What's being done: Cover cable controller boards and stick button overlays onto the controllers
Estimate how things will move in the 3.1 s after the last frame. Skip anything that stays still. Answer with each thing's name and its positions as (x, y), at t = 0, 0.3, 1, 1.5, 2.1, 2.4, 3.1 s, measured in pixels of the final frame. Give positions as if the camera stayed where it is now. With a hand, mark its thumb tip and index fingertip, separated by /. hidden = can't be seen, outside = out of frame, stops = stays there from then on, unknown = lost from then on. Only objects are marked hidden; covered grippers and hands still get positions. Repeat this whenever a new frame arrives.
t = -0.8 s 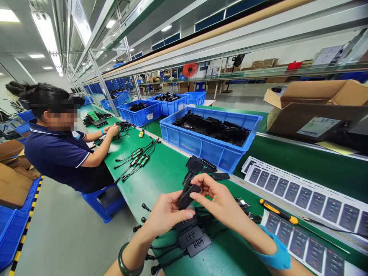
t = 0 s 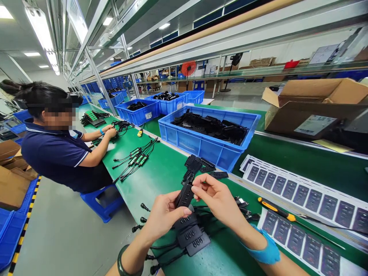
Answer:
green controller board with black cables: (185, 199) (186, 197) (186, 192) (175, 188) (182, 199) stops
black plastic controller cover: (185, 197) (186, 196) (186, 190) (175, 187) (182, 198) stops
green controller board with black cables: (143, 160) (143, 160) (143, 160) (143, 160) (143, 160) (143, 160) (153, 157)
black plastic controller cover: (219, 175) (219, 175) (219, 175) (219, 175) (219, 175) (211, 173) (202, 166)
left hand: (195, 212)/(195, 201) (197, 214)/(197, 197) (181, 200)/(188, 191) (171, 193)/(171, 186) (161, 183)/(162, 181) (147, 166)/(143, 162) (159, 165)/(157, 161)
right hand: (191, 186)/(194, 188) (194, 184)/(196, 186) (192, 185)/(186, 185) (212, 164)/(209, 165) (216, 177)/(225, 187) (221, 177)/(217, 173) (203, 166)/(200, 161)

